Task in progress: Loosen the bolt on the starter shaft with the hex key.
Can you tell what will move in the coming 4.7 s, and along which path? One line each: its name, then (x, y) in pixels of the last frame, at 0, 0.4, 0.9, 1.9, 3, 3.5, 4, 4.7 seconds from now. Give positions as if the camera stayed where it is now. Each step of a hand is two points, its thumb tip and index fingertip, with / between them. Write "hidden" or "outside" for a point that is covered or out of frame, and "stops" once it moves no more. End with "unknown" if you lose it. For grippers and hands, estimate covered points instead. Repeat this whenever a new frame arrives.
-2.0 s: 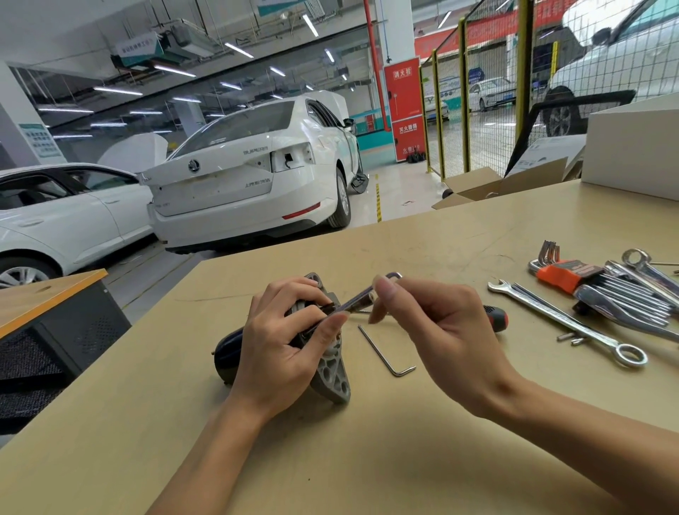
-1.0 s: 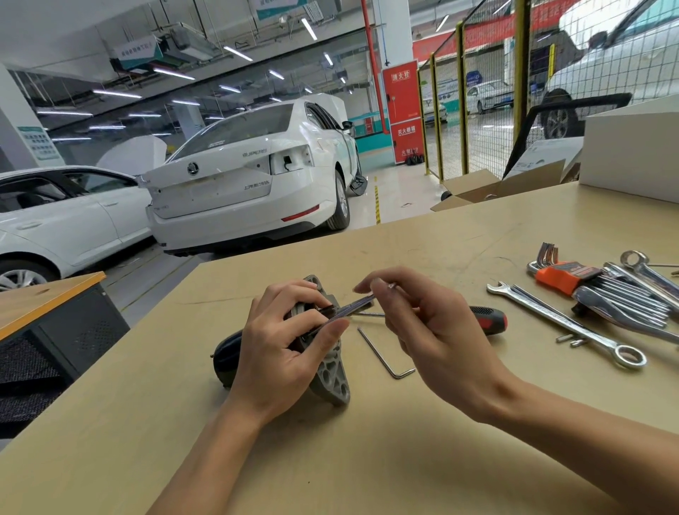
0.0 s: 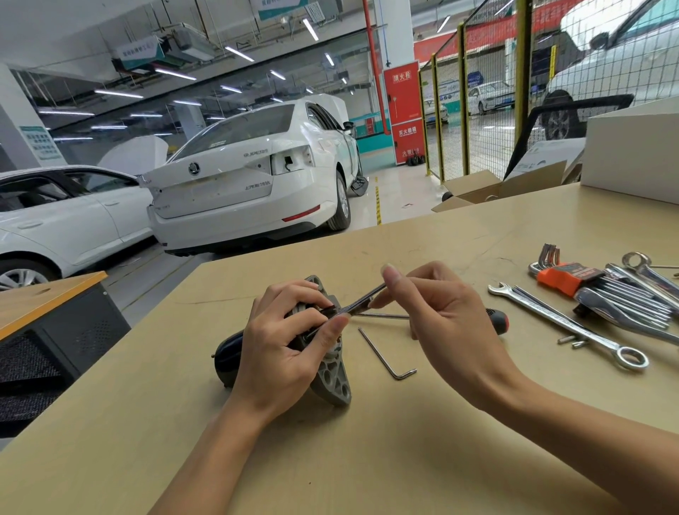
right hand: (391, 268)/(366, 300) (393, 266)/(373, 289) (383, 287)/(357, 292) (391, 270)/(360, 317) (373, 293)/(368, 309) (384, 283)/(361, 318) (383, 279)/(363, 309) (394, 269)/(369, 303)

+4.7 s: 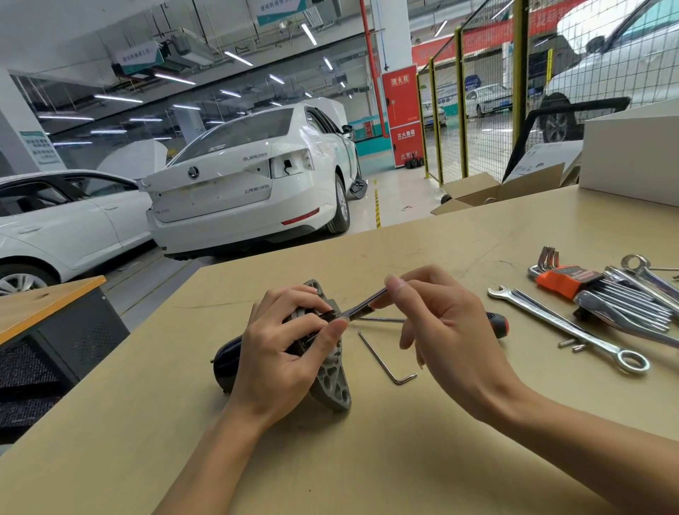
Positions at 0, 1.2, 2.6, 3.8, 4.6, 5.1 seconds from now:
right hand: (393, 274)/(369, 309) (388, 282)/(375, 286) (389, 276)/(396, 336) (377, 286)/(376, 330) (384, 283)/(366, 329) (385, 287)/(370, 332)

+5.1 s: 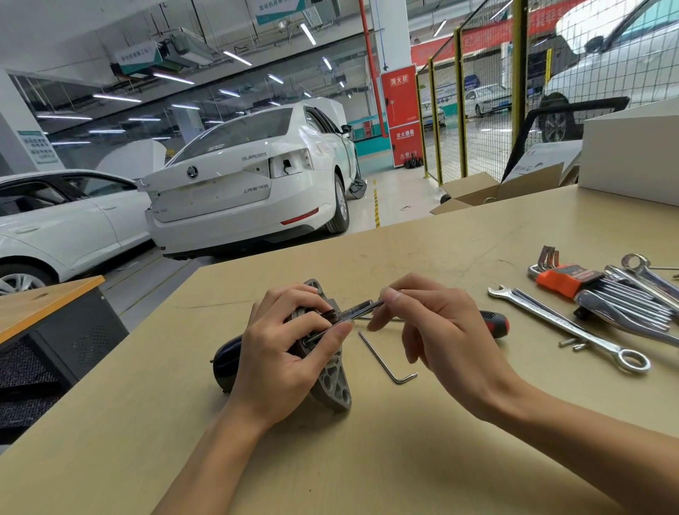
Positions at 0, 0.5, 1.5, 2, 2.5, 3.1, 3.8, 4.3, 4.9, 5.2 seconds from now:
long silver hex key: (361, 312) (361, 311) (362, 312) (361, 313) (361, 309) (365, 299) (361, 295) (363, 297) stops
right hand: (385, 287)/(371, 332) (386, 287)/(367, 325) (385, 288)/(370, 331) (380, 290)/(371, 339) (380, 288)/(376, 318) (393, 280)/(388, 279) (389, 275)/(373, 280) (397, 286)/(372, 271) (396, 282)/(376, 266) (390, 281)/(378, 289)

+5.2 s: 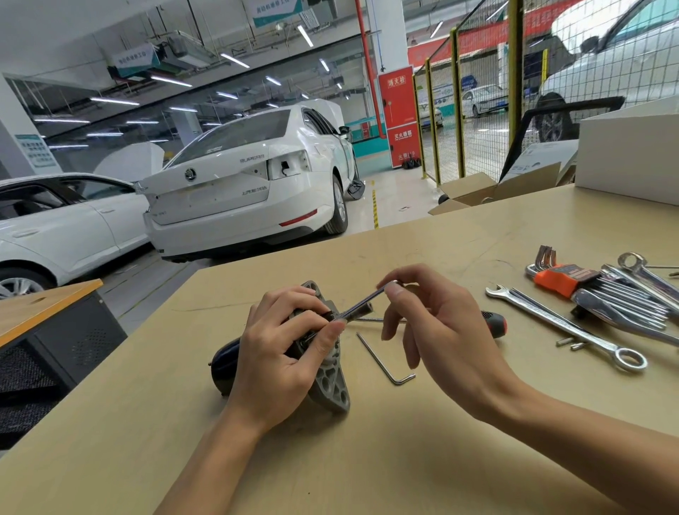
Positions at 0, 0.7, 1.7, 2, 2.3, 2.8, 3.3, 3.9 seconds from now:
right hand: (388, 282)/(376, 290) (386, 283)/(375, 272) (388, 277)/(385, 333) (382, 287)/(376, 338) (386, 285)/(375, 329) (396, 268)/(376, 301) (391, 274)/(380, 317) (380, 282)/(367, 302)

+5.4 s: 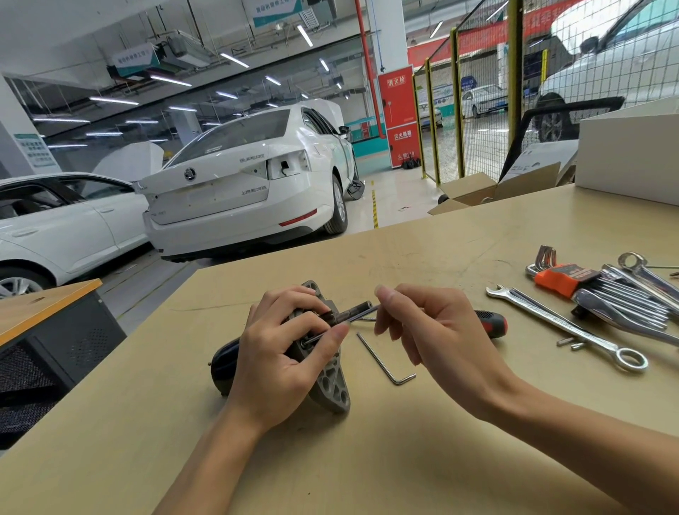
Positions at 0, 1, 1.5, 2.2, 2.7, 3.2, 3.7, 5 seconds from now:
right hand: (380, 284)/(375, 331) (375, 292)/(366, 337) (375, 292)/(366, 338) (371, 298)/(364, 345) (365, 303)/(360, 349) (386, 281)/(374, 322) (393, 280)/(385, 332) (384, 280)/(377, 310)

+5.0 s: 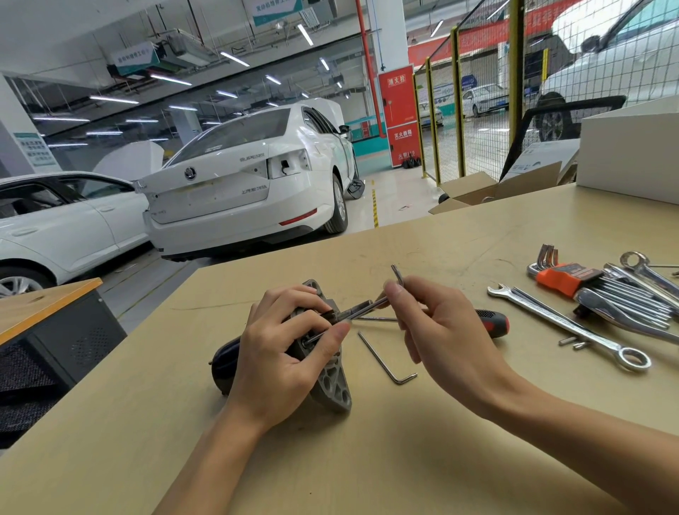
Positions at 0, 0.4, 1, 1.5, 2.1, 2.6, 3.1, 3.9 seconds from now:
right hand: (385, 279)/(378, 309) (386, 278)/(372, 296) (403, 294)/(363, 289) (397, 295)/(374, 305) (391, 296)/(376, 306) (396, 302)/(372, 305) (379, 310)/(373, 309) (372, 301)/(365, 306)

